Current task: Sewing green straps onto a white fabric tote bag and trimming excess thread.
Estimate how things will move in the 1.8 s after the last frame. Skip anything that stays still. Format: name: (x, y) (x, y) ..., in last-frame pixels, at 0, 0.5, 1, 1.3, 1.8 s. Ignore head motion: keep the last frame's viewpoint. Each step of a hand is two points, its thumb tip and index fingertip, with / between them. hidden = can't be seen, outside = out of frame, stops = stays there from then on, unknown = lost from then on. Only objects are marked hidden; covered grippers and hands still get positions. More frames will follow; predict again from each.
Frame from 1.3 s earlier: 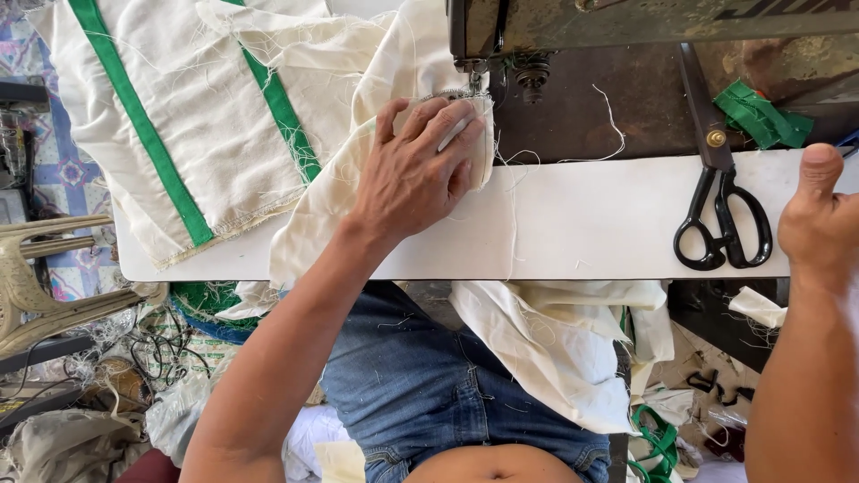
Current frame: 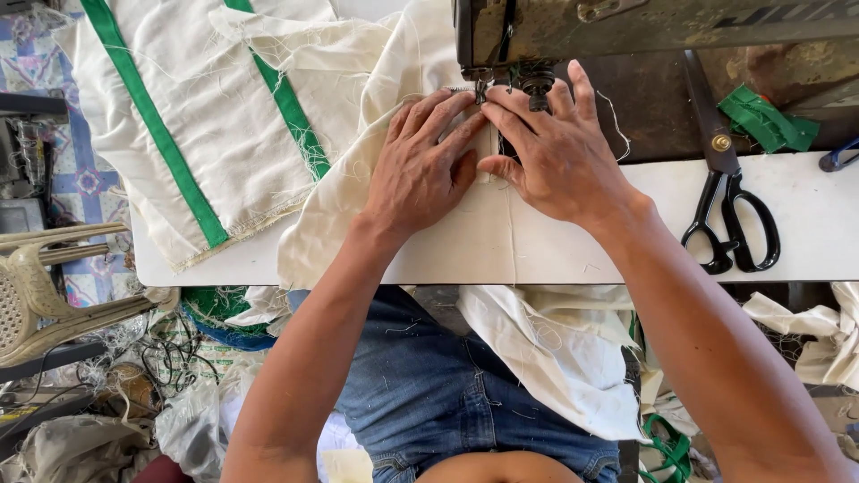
white fabric tote bag with green straps: (285, 131) (292, 128) (287, 127) (294, 117) (295, 118)
left hand: (471, 147)/(485, 110) (475, 145)/(489, 127) (469, 140)/(487, 122) (480, 167)/(476, 141) (485, 139)/(481, 133)
right hand: (479, 163)/(486, 99) (824, 162)/(854, 223) (828, 154)/(844, 227) (531, 234)/(546, 198) (494, 140)/(494, 108)

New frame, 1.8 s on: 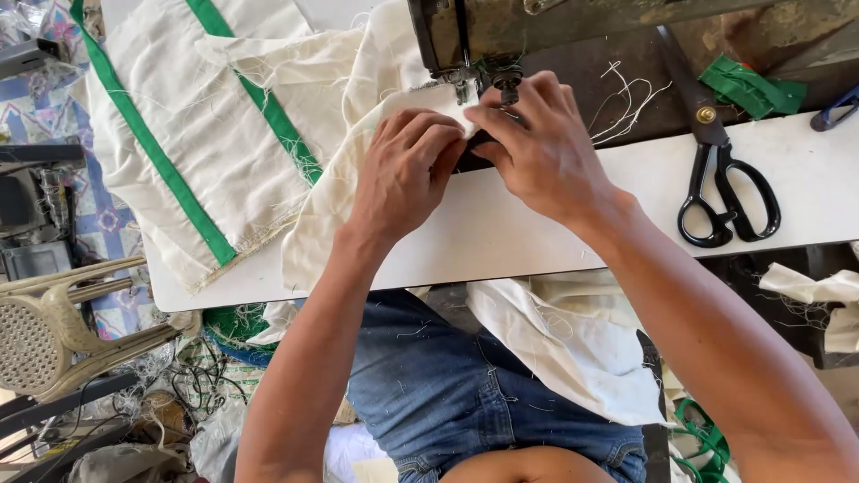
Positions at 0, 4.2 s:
white fabric tote bag with green straps: (282, 141) (259, 139)
left hand: (463, 141)/(459, 136) (439, 136)/(453, 98)
right hand: (476, 141)/(470, 110) (773, 135)/outside

